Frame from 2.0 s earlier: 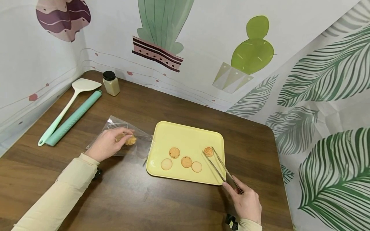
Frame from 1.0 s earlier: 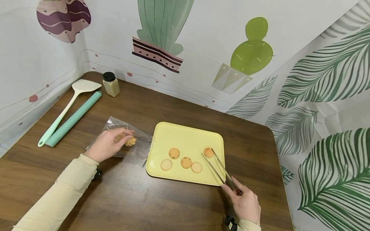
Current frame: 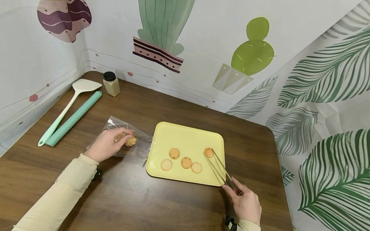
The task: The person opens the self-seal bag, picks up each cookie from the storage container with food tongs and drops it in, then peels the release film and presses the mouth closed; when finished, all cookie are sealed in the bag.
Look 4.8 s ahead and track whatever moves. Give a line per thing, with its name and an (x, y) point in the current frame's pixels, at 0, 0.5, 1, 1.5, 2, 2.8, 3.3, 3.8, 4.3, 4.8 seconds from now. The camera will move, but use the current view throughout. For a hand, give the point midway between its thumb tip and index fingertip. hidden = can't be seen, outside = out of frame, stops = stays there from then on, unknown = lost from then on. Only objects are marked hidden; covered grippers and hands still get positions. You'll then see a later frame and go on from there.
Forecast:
metal food tongs: (221, 171) (223, 171) (220, 168) (205, 160) (186, 158) (163, 159) (158, 157) (160, 157) (177, 157) (196, 158)
swirled butter cookie: (209, 153) (210, 152) (207, 147) (190, 142) (168, 141) (144, 147) (139, 146) stops
right hand: (229, 182) (230, 181) (227, 179) (212, 172) (194, 169) (172, 168) (167, 163) (172, 165) (188, 167) (204, 168)

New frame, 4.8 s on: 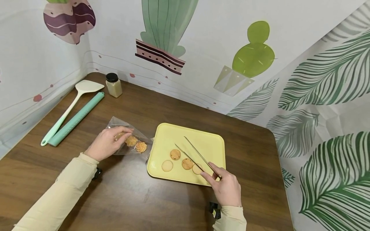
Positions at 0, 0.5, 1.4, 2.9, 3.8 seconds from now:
metal food tongs: (197, 159) (199, 165) (199, 167) stops
swirled butter cookie: (141, 147) (141, 147) (141, 147) (137, 140) (136, 141)
left hand: (131, 133) (129, 132) (129, 131) (122, 127) (126, 132)
right hand: (205, 169) (206, 173) (206, 176) stops

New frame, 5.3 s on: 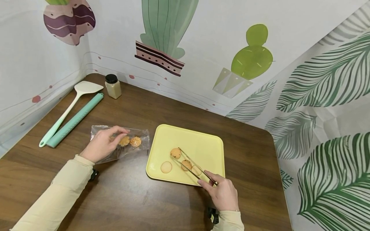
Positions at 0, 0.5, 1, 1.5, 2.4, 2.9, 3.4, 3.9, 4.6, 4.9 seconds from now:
metal food tongs: (194, 168) (193, 166) (184, 162) (172, 157) (159, 157) (154, 156) (150, 156) (147, 156) (150, 157) (157, 159)
chocolate chip cookie: (176, 153) (175, 150) (167, 145) (154, 142) (140, 142) (134, 144) (128, 144) (126, 145) stops
right hand: (201, 177) (201, 174) (193, 170) (181, 166) (168, 162) (162, 162) (157, 161) (155, 162) (160, 164) (168, 167)

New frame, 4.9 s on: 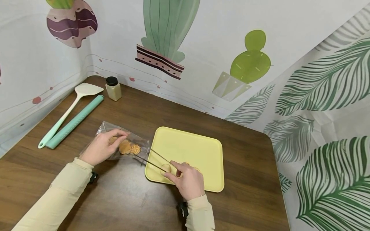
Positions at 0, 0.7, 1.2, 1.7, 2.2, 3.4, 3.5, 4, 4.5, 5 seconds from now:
metal food tongs: (157, 161) (192, 163) (203, 168) (193, 175) (187, 179) (184, 181) (184, 181) (185, 180) (186, 176) (184, 171)
plain round cookie: (165, 169) (165, 169) (165, 169) (165, 169) (165, 169) (165, 170) (165, 170) (166, 168) (167, 164) (164, 158)
right hand: (167, 169) (200, 175) (212, 180) (202, 186) (198, 190) (196, 191) (195, 191) (196, 191) (196, 187) (193, 182)

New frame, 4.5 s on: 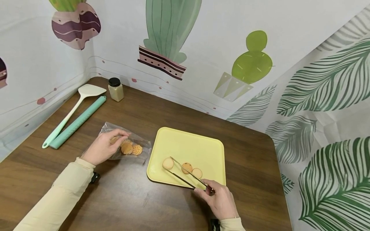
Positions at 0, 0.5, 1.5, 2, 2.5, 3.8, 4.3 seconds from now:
metal food tongs: (188, 176) (185, 171) (166, 164) (162, 161) (158, 159) (147, 157) (143, 155)
plain round cookie: (168, 164) (166, 158) (147, 150) (145, 148) (139, 147) (126, 146) (123, 146)
right hand: (198, 187) (195, 182) (177, 173) (173, 170) (169, 167) (157, 162) (153, 161)

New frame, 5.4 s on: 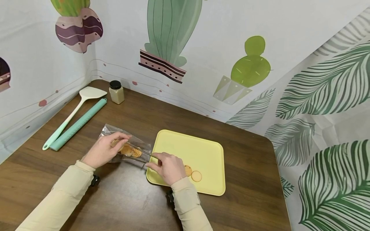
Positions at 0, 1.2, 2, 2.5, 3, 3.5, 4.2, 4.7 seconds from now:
metal food tongs: (139, 155) (139, 155) (149, 160) (165, 164) (184, 164) (202, 169) (214, 171) (213, 179)
right hand: (149, 161) (149, 162) (161, 167) (176, 172) (195, 175) (212, 179) (226, 179) (226, 187)

